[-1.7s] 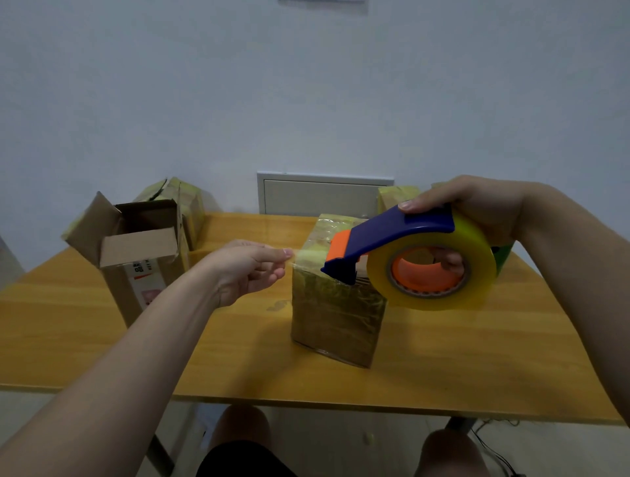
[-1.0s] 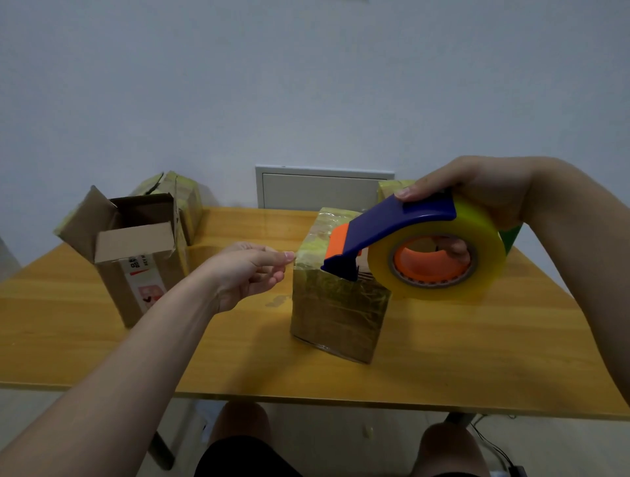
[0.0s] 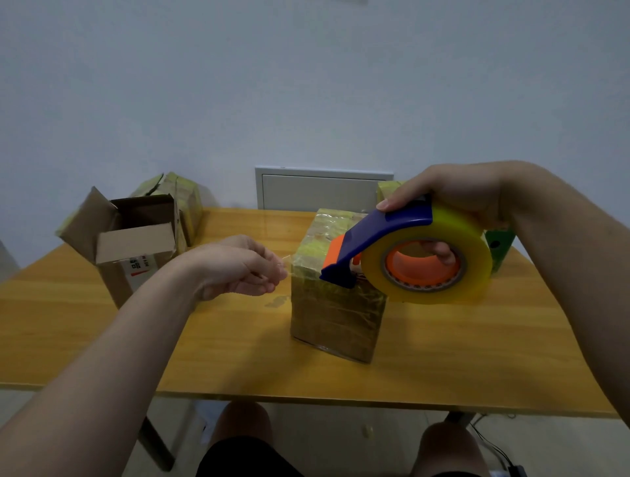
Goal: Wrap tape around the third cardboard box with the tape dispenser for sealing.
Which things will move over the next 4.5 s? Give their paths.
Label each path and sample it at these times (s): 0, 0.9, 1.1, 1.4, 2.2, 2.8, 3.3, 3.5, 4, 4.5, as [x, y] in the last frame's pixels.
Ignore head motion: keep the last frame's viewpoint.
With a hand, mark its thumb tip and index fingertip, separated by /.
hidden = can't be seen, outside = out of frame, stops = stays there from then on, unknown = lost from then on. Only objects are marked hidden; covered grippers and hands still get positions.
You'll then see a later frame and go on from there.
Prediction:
blue and orange tape dispenser with yellow tape: [414, 251] [506, 269] [529, 281] [573, 294] [551, 301] [580, 297] [565, 299] [557, 287] [491, 312] [447, 284]
brown cardboard box with yellow tape: [337, 293] [338, 290] [344, 290] [345, 289] stops
left hand: [285, 279]/[282, 275] [343, 225]/[340, 227] [366, 234]/[342, 227] [371, 239]/[340, 229] [394, 270]/[370, 231] [424, 254]/[370, 233] [421, 262]/[369, 235] [419, 253]/[368, 235] [406, 259]/[367, 232] [402, 251]/[365, 222]
right hand: [381, 212]/[386, 247] [471, 229]/[456, 267] [495, 240]/[464, 269] [527, 252]/[500, 283] [499, 266]/[478, 288] [535, 260]/[506, 285] [503, 268]/[494, 288] [470, 264]/[493, 284] [415, 295]/[436, 298] [409, 282]/[445, 290]

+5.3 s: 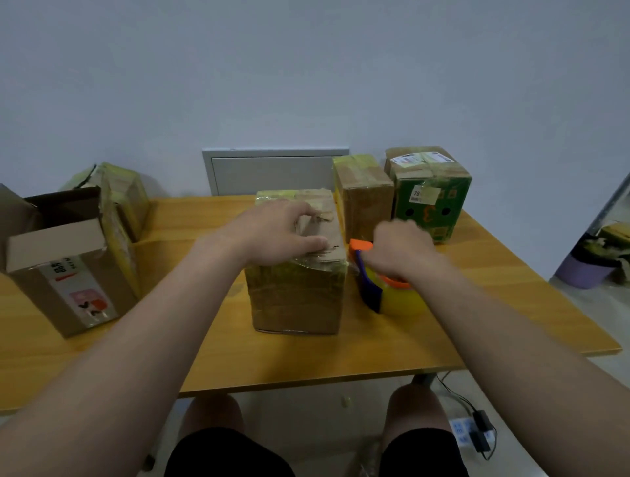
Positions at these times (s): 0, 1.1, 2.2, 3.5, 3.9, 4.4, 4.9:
brown cardboard box with yellow tape: [297, 269] [293, 258] [288, 255] [281, 247] [277, 253] [280, 250] [278, 248]
left hand: [329, 239]/[316, 209] [247, 218]/[265, 213] [298, 250]/[297, 222] [333, 260]/[334, 243] [302, 255]/[300, 241] [258, 248]/[257, 227] [267, 250]/[262, 230]
right hand: [362, 248]/[381, 253] [315, 230]/[314, 223] [306, 245]/[303, 218] [335, 224]/[309, 204] [314, 233]/[297, 220] [322, 223]/[299, 220] [335, 215]/[322, 208]

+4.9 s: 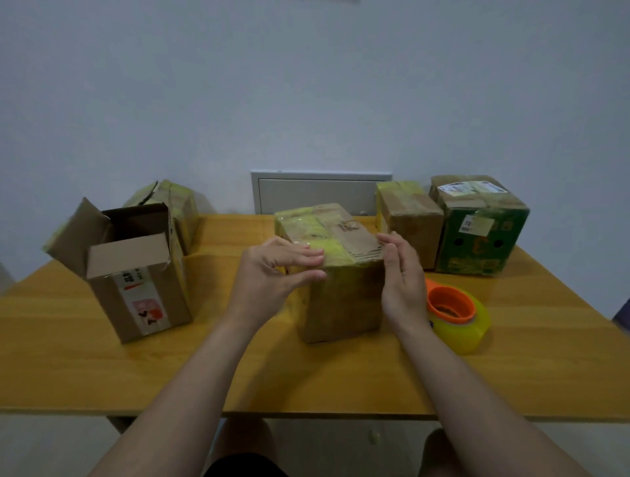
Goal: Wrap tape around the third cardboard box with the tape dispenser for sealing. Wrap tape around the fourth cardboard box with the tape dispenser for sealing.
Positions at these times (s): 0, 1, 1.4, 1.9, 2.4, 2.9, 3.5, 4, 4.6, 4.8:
brown cardboard box with yellow tape: [332, 273] [311, 277] [312, 277] [307, 284] [308, 287] [321, 236] [353, 212] stops
cardboard box with white stripe and red logo: [136, 272] [136, 272] [136, 272] [136, 272] [136, 272] [136, 272] [136, 272] [144, 276] [237, 279] [255, 280]
left hand: [323, 275]/[318, 254] [277, 226]/[284, 220] [270, 220]/[275, 222] [267, 252]/[250, 238] [304, 310]/[248, 257] [343, 257]/[280, 236] [338, 238]/[325, 213] [117, 229]/[106, 211] [235, 242]/[238, 252] [291, 238]/[296, 240]
right hand: [390, 244]/[376, 236] [355, 251]/[355, 233] [358, 231]/[352, 220] [350, 229]/[357, 223] [369, 218]/[383, 228] [340, 223]/[344, 223] [356, 219]/[374, 199] [186, 239]/[193, 241] [248, 247]/[238, 260] [302, 267]/[294, 261]

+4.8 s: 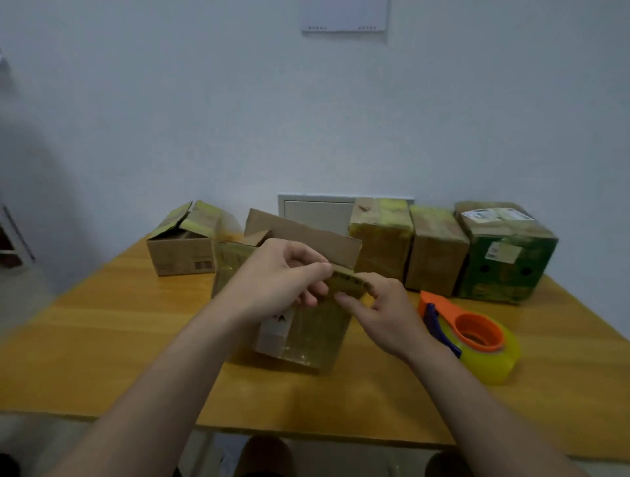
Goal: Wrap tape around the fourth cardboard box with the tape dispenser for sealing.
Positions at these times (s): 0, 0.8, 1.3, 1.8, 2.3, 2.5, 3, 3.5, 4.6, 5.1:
blue and orange tape dispenser with yellow tape: [472, 339] [472, 339] [472, 339] [472, 339] [472, 339] [472, 339] [451, 329] [466, 266] [423, 247] [415, 259]
cardboard box with white stripe and red logo: [287, 300] [356, 317] [353, 324] [354, 327] [354, 331] [355, 332] [361, 330] [373, 333] [382, 335] [382, 335]
left hand: [329, 263]/[333, 264] [328, 286]/[325, 284] [310, 279]/[296, 247] [310, 281]/[317, 280] [357, 278]/[347, 273] [388, 293]/[367, 260] [396, 313]/[377, 268] [408, 311]/[377, 283] [399, 271]/[395, 263] [332, 217]/[344, 241]
right hand: [336, 290]/[328, 284] [419, 276]/[416, 299] [402, 270]/[414, 236] [398, 280]/[388, 267] [377, 283]/[371, 268] [374, 287]/[367, 266] [422, 334]/[458, 333] [453, 271]/[464, 283] [442, 216]/[407, 224] [427, 224]/[391, 241]

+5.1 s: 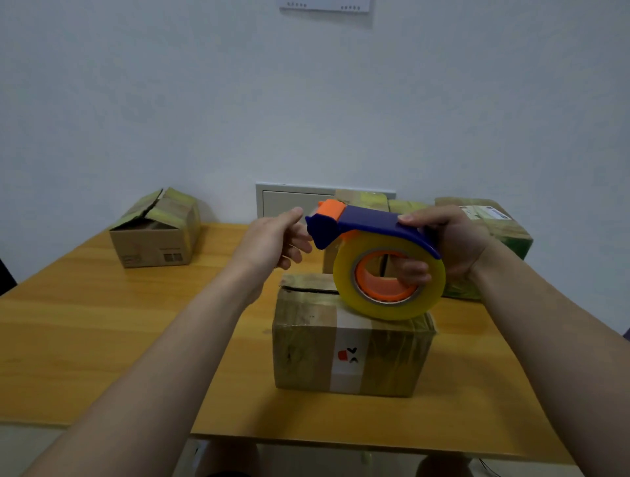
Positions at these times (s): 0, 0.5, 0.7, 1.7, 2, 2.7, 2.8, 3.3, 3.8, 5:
blue and orange tape dispenser with yellow tape: [382, 264] [368, 267] [359, 265] [377, 263] [383, 264] [385, 274] [382, 271] [368, 260] [377, 266] [386, 270]
left hand: [300, 214]/[313, 240] [297, 241]/[313, 247] [289, 241]/[306, 245] [301, 232]/[290, 249] [290, 242]/[280, 251] [266, 271]/[259, 279] [264, 268]/[259, 274] [263, 273]/[262, 279] [261, 275]/[262, 280] [354, 320]/[328, 254]
right hand: [396, 226]/[360, 241] [383, 228]/[351, 246] [374, 231]/[339, 252] [384, 222]/[357, 248] [392, 218]/[360, 247] [374, 230]/[369, 262] [374, 228]/[367, 257] [354, 227]/[353, 255] [374, 236]/[374, 262] [363, 234]/[363, 262]

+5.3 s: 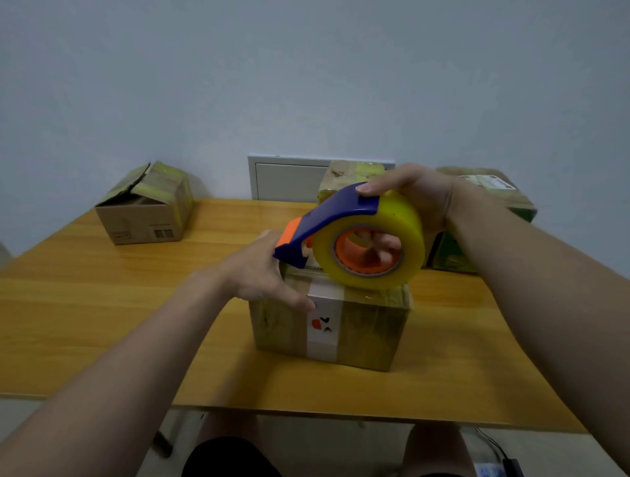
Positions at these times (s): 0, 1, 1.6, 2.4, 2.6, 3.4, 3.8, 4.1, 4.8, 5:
blue and orange tape dispenser with yellow tape: [359, 237] [420, 252] [466, 274] [448, 289] [456, 297] [462, 306] [465, 306] [475, 303] [454, 283] [435, 309]
cardboard box with white stripe and red logo: [328, 313] [305, 305] [304, 304] [294, 301] [293, 302] [299, 305] [295, 304] stops
left hand: [315, 306]/[322, 244] [350, 308]/[353, 250] [336, 309]/[345, 255] [380, 317]/[381, 251] [373, 314]/[382, 253] [378, 313]/[398, 244] [376, 313]/[399, 252] [376, 312]/[395, 254] [373, 317]/[386, 256] [371, 320]/[385, 261]
right hand: [360, 201]/[345, 233] [421, 211]/[411, 241] [466, 234]/[435, 262] [451, 263]/[429, 292] [465, 269]/[446, 300] [473, 278]/[460, 307] [479, 275]/[463, 302] [485, 276]/[460, 302] [413, 252]/[423, 280] [388, 289]/[405, 306]

